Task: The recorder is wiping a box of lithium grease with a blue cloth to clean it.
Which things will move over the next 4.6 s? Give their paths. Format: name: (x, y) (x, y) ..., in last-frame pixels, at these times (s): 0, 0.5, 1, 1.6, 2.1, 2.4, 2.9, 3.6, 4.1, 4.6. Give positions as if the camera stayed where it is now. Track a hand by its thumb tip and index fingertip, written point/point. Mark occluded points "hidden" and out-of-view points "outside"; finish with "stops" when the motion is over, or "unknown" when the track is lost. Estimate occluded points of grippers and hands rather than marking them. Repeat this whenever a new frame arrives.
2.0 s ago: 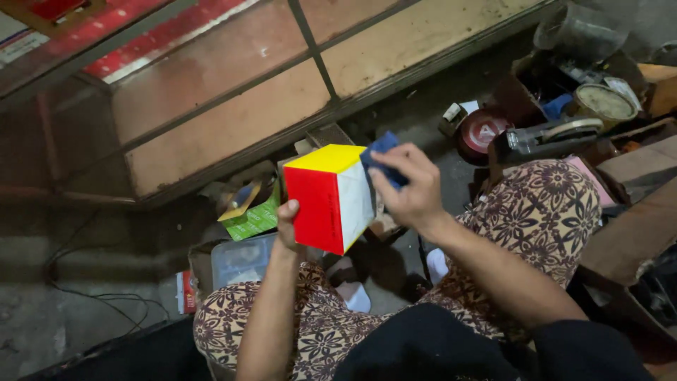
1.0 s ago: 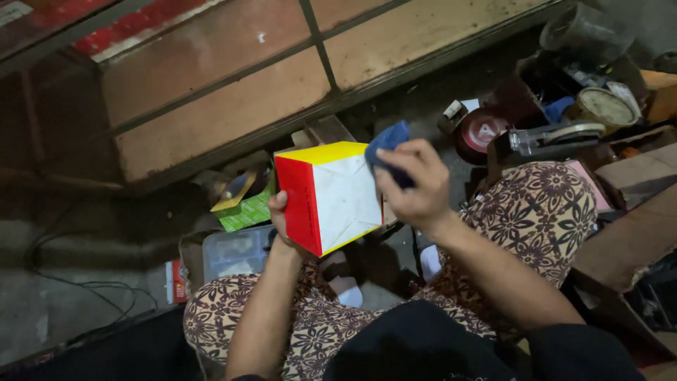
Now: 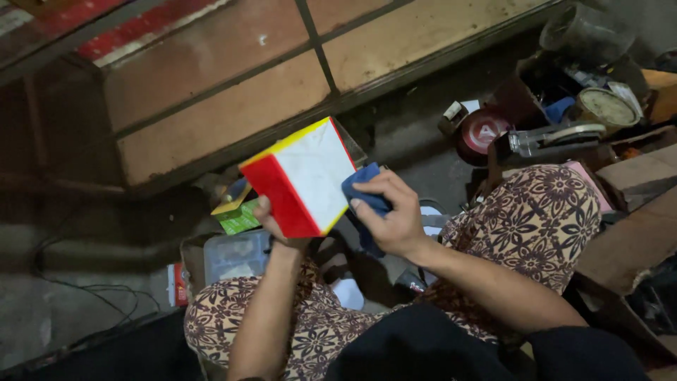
red and yellow lithium grease box: (300, 178) (310, 175) (337, 187) (344, 194) (343, 190) (344, 191) (335, 192) (335, 195) (323, 194) (334, 198)
blue cloth: (364, 193) (365, 208) (367, 182) (386, 166) (380, 176) (389, 163) (369, 184) (378, 171) (378, 169) (385, 154)
left hand: (266, 200)/(285, 159) (283, 205)/(289, 160) (313, 206)/(321, 169) (323, 217)/(320, 157) (319, 208)/(335, 172) (316, 206)/(334, 171) (304, 199)/(328, 171) (304, 197)/(331, 167) (287, 197)/(317, 158) (302, 202)/(324, 160)
right hand: (354, 209)/(354, 193) (362, 193)/(363, 179) (366, 205)/(365, 189) (384, 170)/(389, 156) (380, 181)/(386, 166) (382, 171)/(388, 159) (365, 198)/(369, 185) (372, 188)/(374, 172) (365, 185)/(368, 172) (374, 169)/(381, 159)

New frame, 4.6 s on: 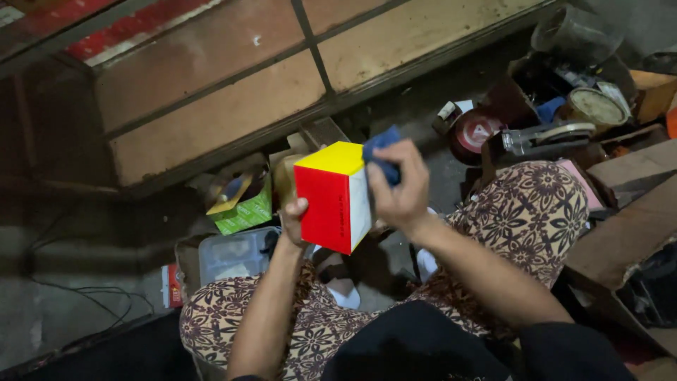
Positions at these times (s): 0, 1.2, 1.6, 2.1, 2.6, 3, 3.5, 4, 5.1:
red and yellow lithium grease box: (332, 197) (313, 180) (339, 192) (328, 187) (353, 195) (346, 194) (330, 186) (327, 188) (318, 189)
blue cloth: (383, 153) (369, 165) (353, 200) (375, 168) (388, 144) (378, 163) (360, 188) (369, 173) (341, 202)
left hand: (301, 201)/(322, 160) (274, 189)/(301, 155) (304, 192)/(330, 173) (292, 190)/(322, 161) (323, 193)/(348, 172) (320, 193)/(345, 172) (306, 191)/(329, 171) (300, 197)/(321, 171) (288, 199)/(312, 167)
right hand: (372, 168)/(379, 158) (358, 182)/(361, 169) (357, 215)/(357, 201) (368, 177)/(375, 164) (374, 164)/(381, 151) (364, 184)/(373, 172) (360, 194)/(367, 181) (366, 180)/(372, 168) (335, 223)/(341, 210)

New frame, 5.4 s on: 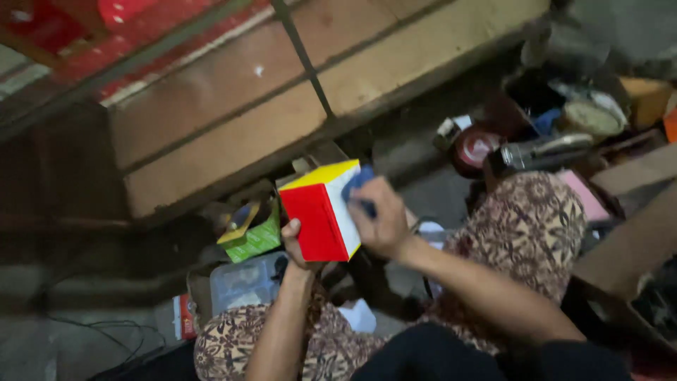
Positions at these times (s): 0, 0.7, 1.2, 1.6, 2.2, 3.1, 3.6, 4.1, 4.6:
red and yellow lithium grease box: (322, 211) (303, 203) (331, 198) (324, 194) (329, 188) (330, 196) (332, 202) (350, 215) (332, 194)
blue cloth: (359, 189) (341, 215) (362, 224) (378, 198) (376, 185) (330, 228) (345, 170) (369, 160) (329, 213)
left hand: (295, 225)/(315, 193) (278, 217)/(293, 188) (284, 208)/(292, 176) (296, 205)/(310, 187) (270, 207)/(289, 181) (288, 206)/(323, 184) (297, 206)/(327, 182) (314, 211)/(343, 187) (302, 205)/(337, 184)
right hand: (357, 194)/(364, 184) (336, 228)/(341, 215) (351, 205)/(354, 172) (371, 169)/(363, 166) (359, 199)/(369, 176) (334, 266)/(317, 252) (346, 189)/(338, 173) (364, 159)/(358, 144) (337, 233)/(323, 222)

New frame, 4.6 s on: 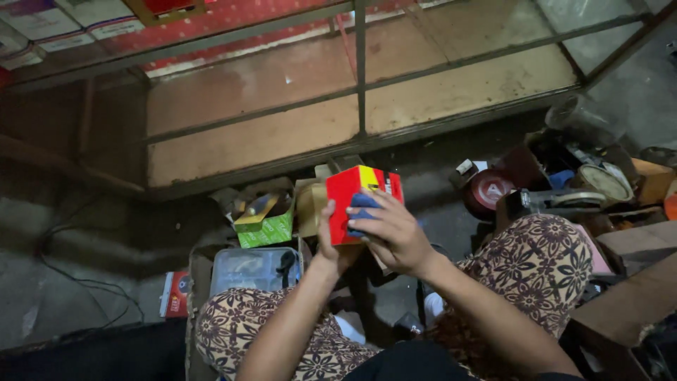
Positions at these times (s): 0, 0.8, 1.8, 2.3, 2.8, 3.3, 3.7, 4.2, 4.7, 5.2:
red and yellow lithium grease box: (360, 199) (348, 191) (335, 185) (385, 205) (383, 200) (364, 184) (361, 176) (388, 187) (368, 191) (331, 175)
blue cloth: (362, 213) (409, 201) (369, 190) (424, 161) (437, 172) (373, 196) (390, 181) (430, 194) (404, 152) (348, 185)
left hand: (330, 203)/(365, 191) (301, 195)/(336, 172) (310, 204)/(338, 177) (290, 193)/(346, 182) (333, 198)/(367, 185) (323, 196)/(347, 174) (332, 196)/(337, 166) (353, 205)/(342, 172) (343, 184)/(353, 172) (308, 186)/(332, 171)
right hand: (365, 233)/(356, 219) (399, 197)/(400, 173) (355, 203)/(373, 169) (437, 204)/(427, 139) (448, 156)/(435, 149) (379, 220)/(372, 188) (390, 199)/(389, 167) (410, 172)/(413, 142) (412, 136)/(399, 116) (342, 194)/(345, 164)

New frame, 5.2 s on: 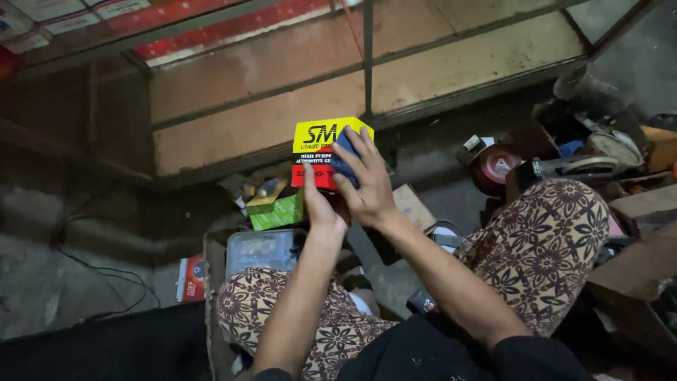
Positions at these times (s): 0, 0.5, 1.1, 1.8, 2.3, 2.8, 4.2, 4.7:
red and yellow lithium grease box: (328, 152) (353, 158) (345, 164) (378, 149) (365, 173) (372, 184) (374, 201) (371, 213)
blue cloth: (345, 159) (381, 118) (356, 124) (324, 131) hidden hidden (337, 165) (328, 183)
left hand: (305, 165)/(329, 149) (315, 165)/(345, 149) (307, 170)/(336, 146) (309, 178)/(328, 157) (313, 162)/(352, 147) (342, 177)/(369, 167) (336, 182)/(336, 181) (331, 176)/(333, 169)
right hand: (339, 169)/(341, 137) (400, 108)/(371, 101) (370, 140)/(364, 128) (373, 171)/(430, 109) (375, 211)/(402, 125) (389, 235)/(385, 163) (389, 244)/(388, 179) (390, 250)/(382, 194)

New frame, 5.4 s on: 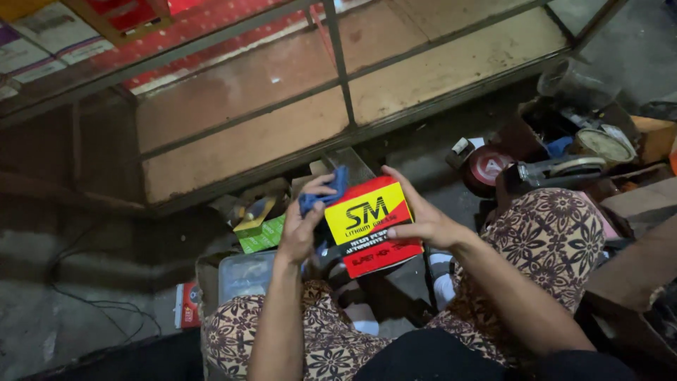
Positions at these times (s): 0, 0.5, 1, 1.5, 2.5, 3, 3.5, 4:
red and yellow lithium grease box: (372, 226) (377, 249) (380, 220) (375, 195) (363, 215) (379, 186) (391, 168) (368, 189)
blue cloth: (325, 193) (344, 212) (315, 202) (360, 191) (350, 180) (367, 191) (353, 211) (381, 246)
left hand: (326, 207)/(333, 192) (353, 219)/(358, 205) (325, 196)/(330, 192) (393, 218)/(381, 179) (367, 189)/(351, 170) (376, 201)/(366, 183) (327, 193)/(343, 180) (331, 203)/(356, 183)
right hand: (391, 232)/(388, 168) (391, 253)/(376, 185) (395, 221)/(390, 160) (394, 194)/(403, 157) (384, 227)/(390, 171) (394, 197)/(411, 159) (418, 183)/(412, 162) (376, 216)/(413, 171)

